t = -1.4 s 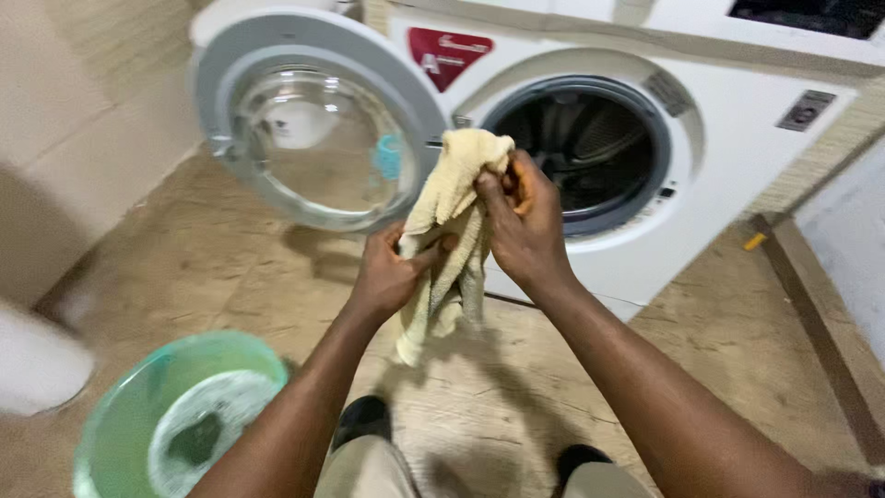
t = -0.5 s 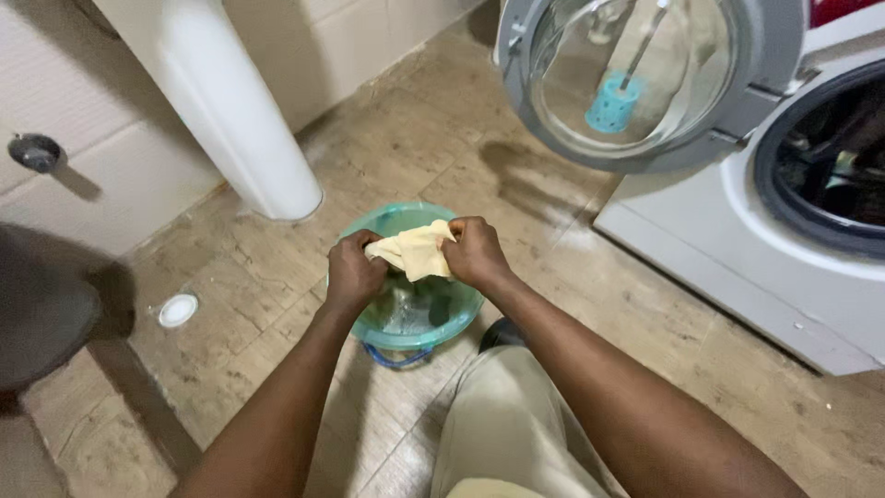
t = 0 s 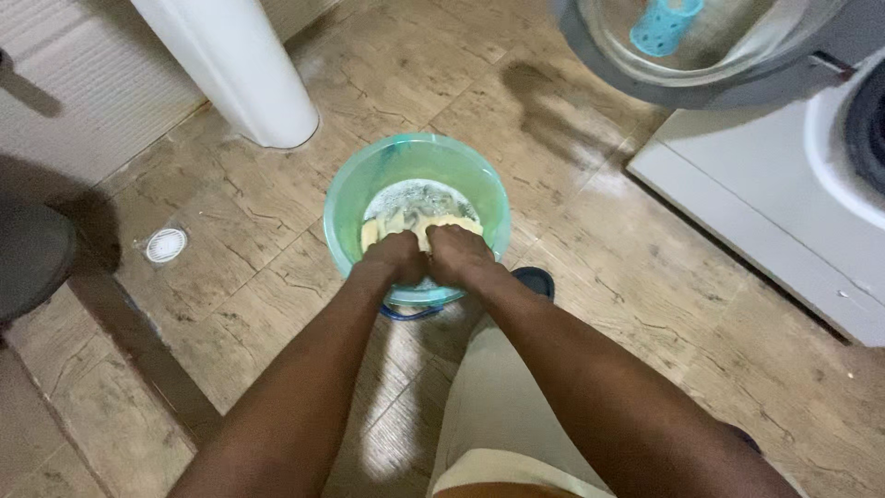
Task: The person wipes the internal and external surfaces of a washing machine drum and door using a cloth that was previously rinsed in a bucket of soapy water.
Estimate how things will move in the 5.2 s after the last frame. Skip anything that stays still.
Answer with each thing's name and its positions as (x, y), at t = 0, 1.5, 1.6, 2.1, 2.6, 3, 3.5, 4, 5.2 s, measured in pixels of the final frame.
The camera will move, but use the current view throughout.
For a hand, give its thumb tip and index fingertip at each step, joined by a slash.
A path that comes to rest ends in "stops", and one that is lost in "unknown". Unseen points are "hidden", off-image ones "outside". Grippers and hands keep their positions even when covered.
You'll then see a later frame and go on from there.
pale yellow cloth: (422, 230) (412, 194) (415, 201) (430, 233) (425, 231) (431, 214) (432, 151) (423, 206) (456, 180)
left hand: (421, 265)/(410, 256) (409, 153)/(414, 154) (398, 162)/(404, 166) (437, 260)/(419, 256) (420, 248)/(415, 241) (427, 183)/(423, 177) (457, 216)/(442, 186) (414, 212)/(401, 171) (389, 212)/(392, 215)
right hand: (438, 261)/(434, 246) (451, 207)/(450, 185) (463, 206)/(463, 204) (459, 240)/(454, 233) (437, 233)/(446, 221) (429, 211)/(429, 173) (433, 100)/(430, 93) (451, 214)/(450, 198) (436, 198)/(442, 180)

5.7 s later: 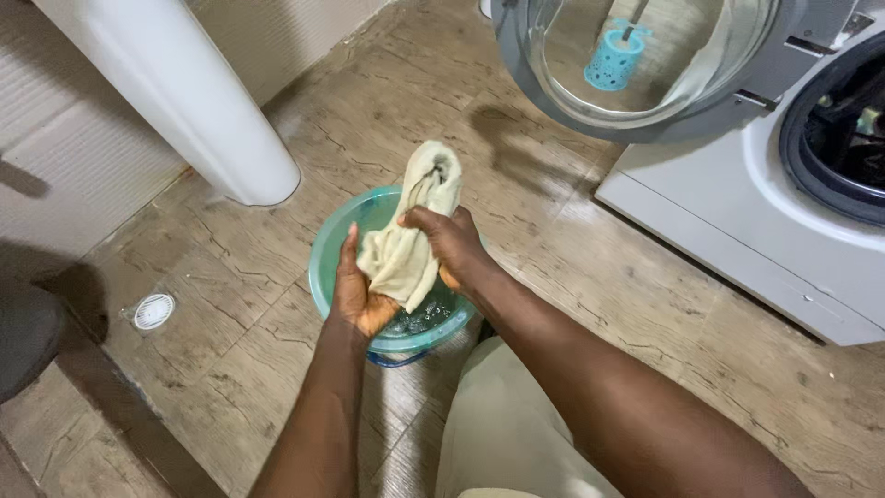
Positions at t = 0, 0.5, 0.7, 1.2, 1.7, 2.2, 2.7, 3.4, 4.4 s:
pale yellow cloth: (412, 228) (412, 250) (407, 259) (379, 258) (406, 266) (415, 270) (397, 246) (396, 241) (414, 248)
left hand: (349, 226)/(402, 227) (404, 251)/(407, 242) (399, 242)/(420, 251) (391, 248)/(404, 255) (390, 303)/(391, 248) (390, 286)/(397, 254) (391, 282)/(378, 231) (395, 231)/(420, 244) (388, 261)/(394, 229)
right hand: (405, 217)/(403, 208) (400, 242)/(424, 234) (407, 236)/(422, 249) (415, 273)/(397, 196) (439, 274)/(414, 219) (420, 304)/(406, 273) (419, 244)/(423, 223) (456, 235)/(404, 189) (430, 275)/(425, 259)

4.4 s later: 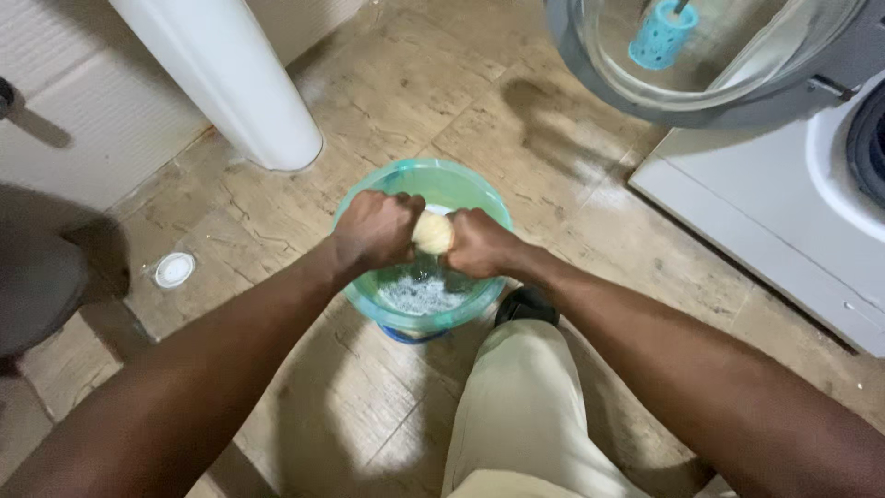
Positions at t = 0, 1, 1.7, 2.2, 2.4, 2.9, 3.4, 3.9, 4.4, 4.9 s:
pale yellow cloth: (433, 232) (418, 255) (438, 244) (407, 255) (413, 241) (433, 198) (423, 209) (417, 212) (402, 236) (387, 264)
left hand: (405, 244)/(413, 211) (393, 282)/(395, 254) (447, 277)/(427, 253) (401, 213)/(458, 266) (416, 272)/(427, 251) (409, 226)/(402, 149) (387, 220)/(404, 162) (400, 219)/(394, 161) (372, 251)/(369, 195) (385, 298)/(344, 273)
right hand: (448, 261)/(444, 244) (438, 280)/(443, 246) (467, 209)/(465, 213) (449, 211)/(426, 189) (446, 207)/(432, 201) (463, 219)/(459, 198) (429, 247)/(428, 228) (418, 253)/(419, 233) (411, 272)/(424, 230) (408, 242)/(418, 261)

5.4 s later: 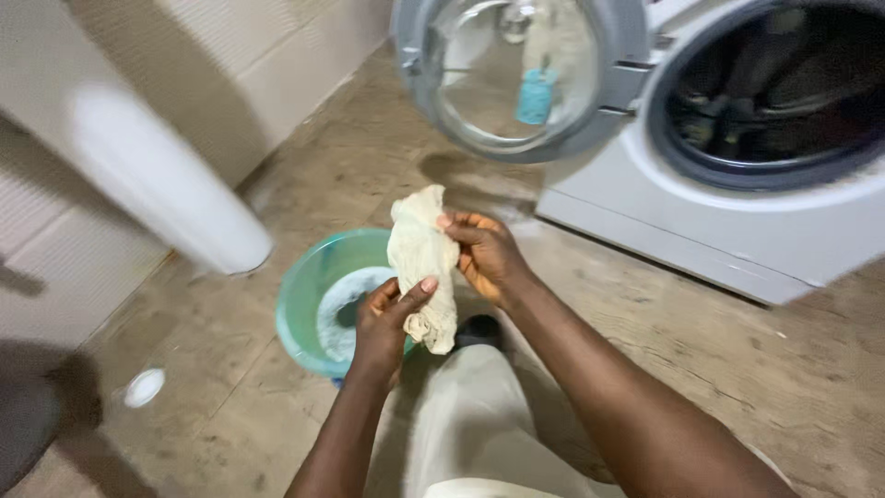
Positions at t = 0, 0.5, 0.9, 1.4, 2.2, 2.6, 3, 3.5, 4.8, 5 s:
pale yellow cloth: (423, 263) (637, 276) (711, 288) (694, 291) (796, 298) (808, 174) (722, 179) (699, 185) (649, 126) (675, 134)
left hand: (430, 287)/(429, 279) (602, 256)/(609, 254) (659, 204)/(623, 182) (644, 263)/(642, 278) (850, 259)/(838, 269) (734, 185)/(747, 161) (668, 174)/(653, 178) (663, 182)/(650, 179) (685, 180)/(656, 191) (690, 174)/(659, 190)
right hand: (446, 225)/(440, 220) (669, 258)/(664, 220) (754, 275)/(720, 268) (762, 235)/(716, 231) (771, 279)/(745, 270) (851, 162)/(826, 142) (793, 125)/(777, 135) (684, 148)/(684, 160) (643, 132)/(648, 135) (683, 128)/(689, 134)

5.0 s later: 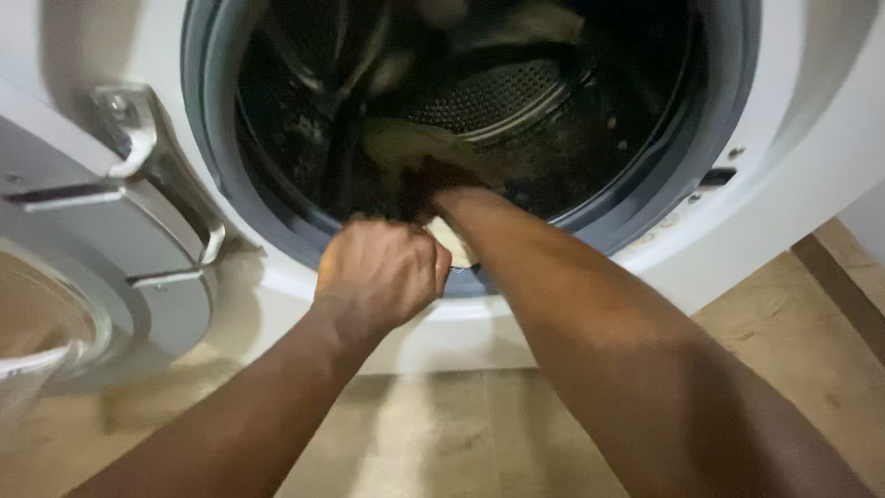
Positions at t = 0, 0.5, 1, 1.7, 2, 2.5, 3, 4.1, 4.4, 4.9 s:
pale yellow cloth: (419, 159) (379, 157) (407, 159) (465, 107) (515, 81) (431, 108) (383, 82) (433, 114) (428, 81) (425, 60)
left hand: (434, 247)/(406, 281) (433, 250)/(402, 278) (433, 254)/(396, 278) (443, 250)/(415, 280) (435, 266)/(401, 308) (433, 258)/(404, 289) (433, 251)/(404, 282) (435, 259)/(400, 304) (436, 255)/(404, 285) (436, 256)/(406, 281)
right hand: (423, 153)/(437, 153) (379, 179)/(392, 178) (392, 174)/(404, 181) (474, 76)/(480, 82) (407, 76)/(426, 63) (419, 19)/(442, 5) (375, 90)/(395, 73) outside outside (389, 116)/(406, 101)

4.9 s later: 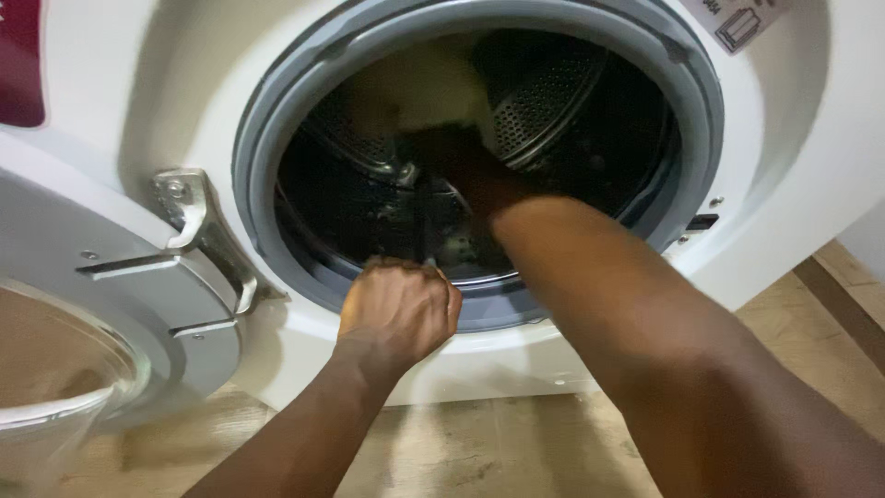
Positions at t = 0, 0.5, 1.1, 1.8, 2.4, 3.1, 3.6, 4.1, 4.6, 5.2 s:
pale yellow cloth: (426, 97) (373, 188) (485, 189) (466, 202) (337, 184) (348, 203) (406, 221) (462, 252) (462, 272) (482, 288)
left hand: (449, 284)/(422, 309) (451, 294)/(421, 319) (419, 269)/(380, 290) (430, 300)/(398, 321) (435, 298)/(402, 319) (424, 294)/(393, 325) (428, 289)/(395, 319) (433, 293)/(402, 277) (384, 329)/(387, 252) (341, 352)/(374, 263)
right hand: (394, 150)/(409, 135) (370, 230)/(380, 214) (449, 236)/(459, 220) (432, 237)/(440, 227) (360, 260)/(363, 250) (392, 265)/(392, 262) (419, 265)/(423, 263) (456, 326)/(455, 273) (420, 318)/(440, 262) (471, 344)/(472, 273)

